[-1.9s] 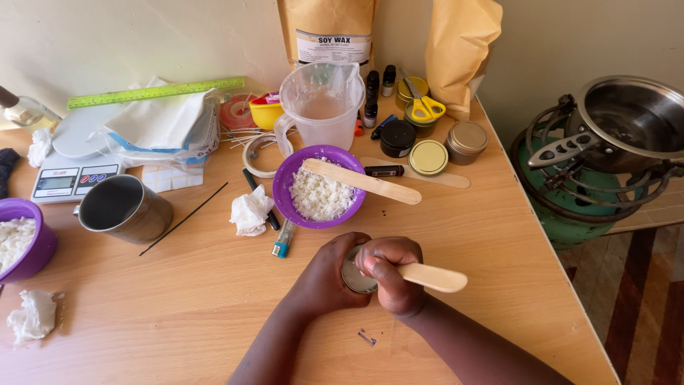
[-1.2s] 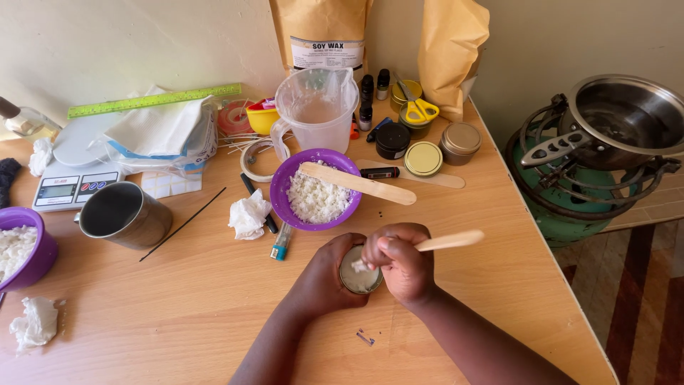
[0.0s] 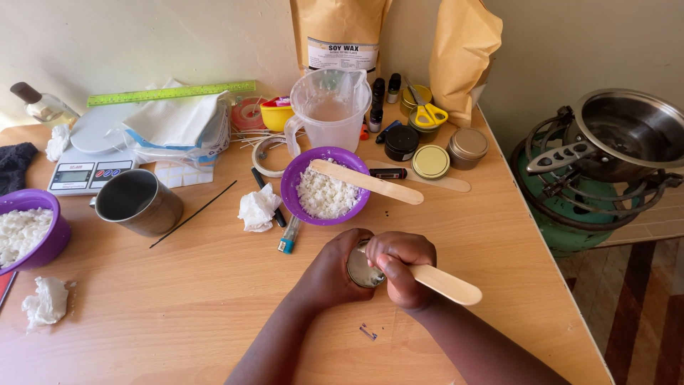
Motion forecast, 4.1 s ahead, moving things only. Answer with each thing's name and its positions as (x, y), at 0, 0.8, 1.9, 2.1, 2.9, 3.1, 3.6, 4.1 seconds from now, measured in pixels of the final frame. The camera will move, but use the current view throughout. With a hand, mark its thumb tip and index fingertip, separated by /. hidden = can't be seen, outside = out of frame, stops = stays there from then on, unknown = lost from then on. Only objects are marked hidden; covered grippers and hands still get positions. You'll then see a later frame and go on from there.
wide wooden craft stick: (417, 274) (410, 243) (396, 261) (404, 257) (396, 252) (391, 252) (417, 255) (388, 260)
left hand: (376, 288)/(376, 243) (370, 282)/(371, 238) (368, 292)/(376, 246) (366, 289)/(373, 246) (363, 279)/(368, 243) stops
right hand: (372, 253)/(394, 276) (376, 239)/(392, 261) (369, 288)/(395, 272) (367, 270)/(383, 281) (359, 258)/(379, 272) (361, 272)/(384, 272) (385, 235)/(391, 262) (354, 275)/(377, 279)

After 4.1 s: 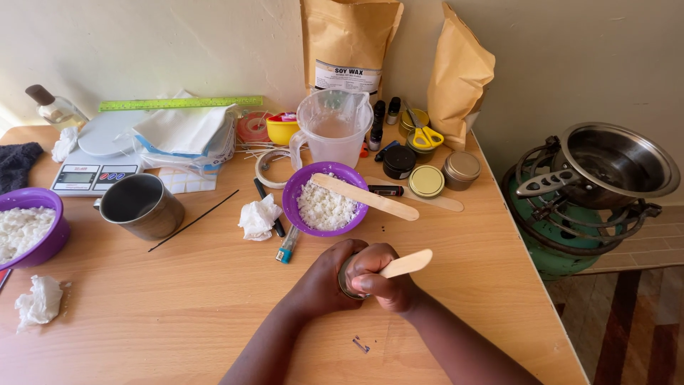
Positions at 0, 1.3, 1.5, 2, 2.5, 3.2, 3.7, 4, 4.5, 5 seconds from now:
wide wooden craft stick: (386, 272) (397, 263) (396, 259) (406, 276) (398, 264) (404, 287) (393, 268) (397, 260) (430, 288) (423, 283)
left hand: (365, 290)/(369, 254) (363, 300)/(372, 255) (361, 303)/(372, 256) (361, 300)/(370, 253) (362, 297)/(372, 254) (362, 300)/(370, 253) (363, 298)/(374, 258) (361, 301)/(374, 259) (372, 303)/(371, 255) (367, 284)/(355, 240)
right hand: (352, 284)/(375, 289) (364, 277)/(391, 282) (364, 277)/(392, 281) (366, 269)/(385, 285) (363, 282)/(390, 283) (366, 270)/(379, 289) (361, 290)/(389, 285) (368, 286)/(395, 285) (388, 283)/(404, 294) (385, 273)/(401, 288)

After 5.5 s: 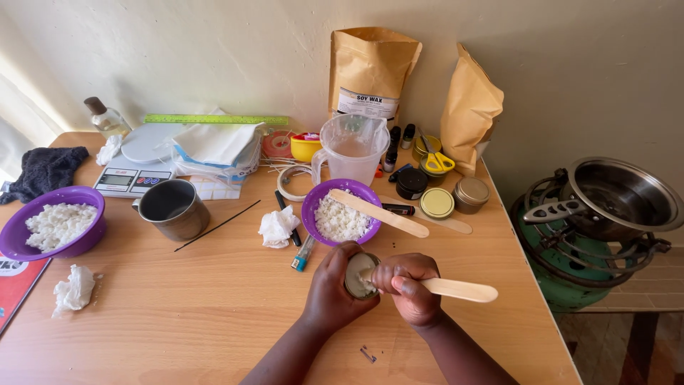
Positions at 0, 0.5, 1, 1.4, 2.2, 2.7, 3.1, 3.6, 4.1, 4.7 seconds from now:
small open metal tin of wax: (361, 276) (364, 274) (362, 275) (366, 278) (358, 268) (353, 262) (340, 254) (335, 249) (382, 290) (380, 300)
wide wooden craft stick: (425, 286) (435, 289) (420, 282) (428, 290) (421, 263) (406, 264) (401, 265) (410, 245) (407, 238) (356, 254)
left hand: (376, 291)/(363, 253) (376, 292)/(366, 250) (381, 288)/(364, 250) (378, 289)/(372, 257) (367, 273)/(357, 244) (358, 265)/(350, 240) (356, 258)/(331, 230) (354, 259)/(325, 226) (387, 319)/(381, 270) (384, 282)/(341, 232)
right hand: (393, 279)/(406, 292) (405, 276)/(406, 293) (386, 287)/(400, 296) (395, 282)/(406, 296) (405, 239)/(398, 271) (412, 236)/(399, 259) (392, 252)/(377, 261) (412, 228)/(394, 236) (393, 234)/(399, 225) (360, 256)/(357, 240)

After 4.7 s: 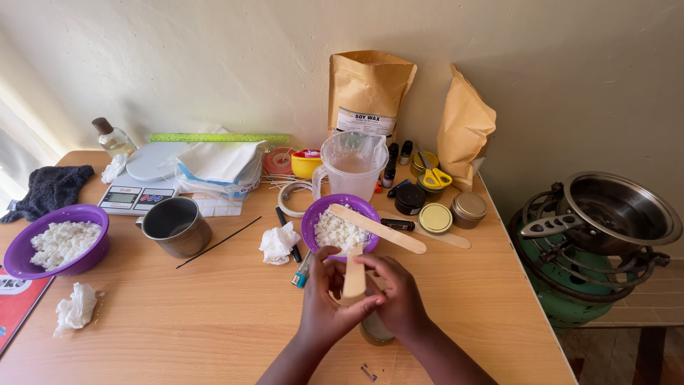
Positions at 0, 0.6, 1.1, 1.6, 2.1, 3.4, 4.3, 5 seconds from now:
wide wooden craft stick: (354, 274) (314, 269) (317, 266) (316, 266) (313, 263) (305, 266) (305, 268) (309, 260)
wide wooden craft stick: (377, 228) (368, 223) (370, 221) (364, 225) (352, 239) (356, 239) (358, 238) (366, 227)
left hand: (382, 302)/(339, 252) (317, 261)/(326, 260) (325, 255)/(329, 267) (323, 255)/(326, 265) (316, 255)/(324, 254) (304, 266)/(312, 263) (305, 267)/(312, 263) (312, 255)/(304, 252)
right hand: (359, 276)/(355, 259) (388, 256)/(393, 228) (392, 250)/(385, 231) (392, 239)/(388, 230) (383, 260)/(378, 251) (387, 264)/(380, 253) (387, 259)/(382, 253) (393, 255)/(392, 246)

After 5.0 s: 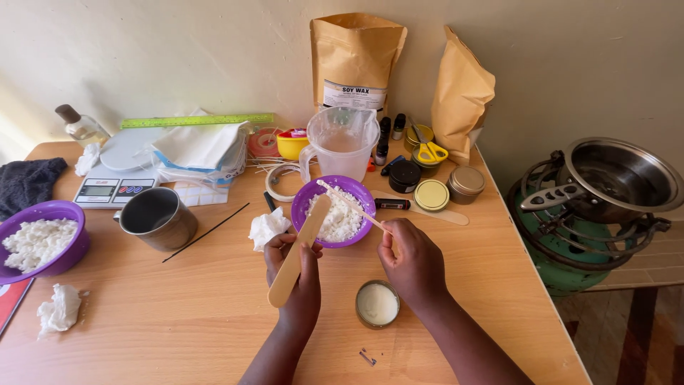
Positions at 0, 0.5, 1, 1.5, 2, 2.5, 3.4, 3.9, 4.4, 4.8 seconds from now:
wide wooden craft stick: (300, 249) (301, 239) (306, 246) (311, 247) (303, 253) (306, 252) (297, 250) (308, 262) (310, 256) (331, 252)
wide wooden craft stick: (359, 211) (364, 208) (363, 209) (359, 212) (349, 221) (357, 215) (359, 220) (363, 214) (371, 219) (374, 220)
left hand: (303, 244)/(294, 241) (311, 249)/(305, 226) (313, 246)/(317, 258) (317, 246)/(322, 258) (310, 247)/(315, 259) (310, 250)/(315, 264) (301, 250)/(309, 263) (308, 257)/(316, 279) (307, 255)/(322, 273) (335, 258)/(335, 273)
right hand: (389, 238)/(387, 229) (392, 234)/(389, 226) (387, 235)/(382, 220) (385, 235)/(378, 222) (376, 248)/(363, 224) (384, 243)/(373, 221) (381, 240)/(381, 219) (389, 225)/(383, 217) (394, 224)/(390, 204) (406, 220)/(391, 215)

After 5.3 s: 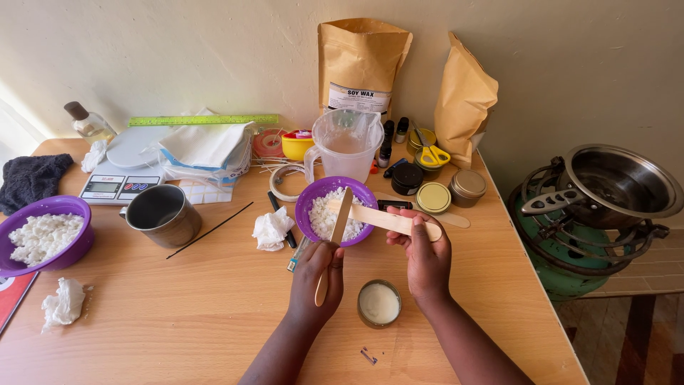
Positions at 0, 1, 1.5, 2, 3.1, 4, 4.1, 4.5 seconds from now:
wide wooden craft stick: (335, 244) (323, 245) (332, 243) (324, 240) (318, 236) (298, 231) stops
wide wooden craft stick: (384, 219) (392, 217) (392, 223) (394, 219) (404, 218) (366, 251) (369, 255) (373, 246)
left hand: (338, 250)/(337, 265) (326, 249)/(329, 263) (339, 251)/(339, 264) (333, 247)/(331, 259) (324, 242)/(327, 257) (290, 233)/(300, 232) (291, 232)/(304, 233) (288, 232)/(305, 221)
right hand: (419, 219)/(402, 215) (424, 223)/(408, 216) (421, 227)/(407, 222) (430, 225)/(419, 222) (445, 224)/(434, 221) (382, 264)/(370, 247) (380, 266)/(369, 249) (393, 258)/(385, 243)

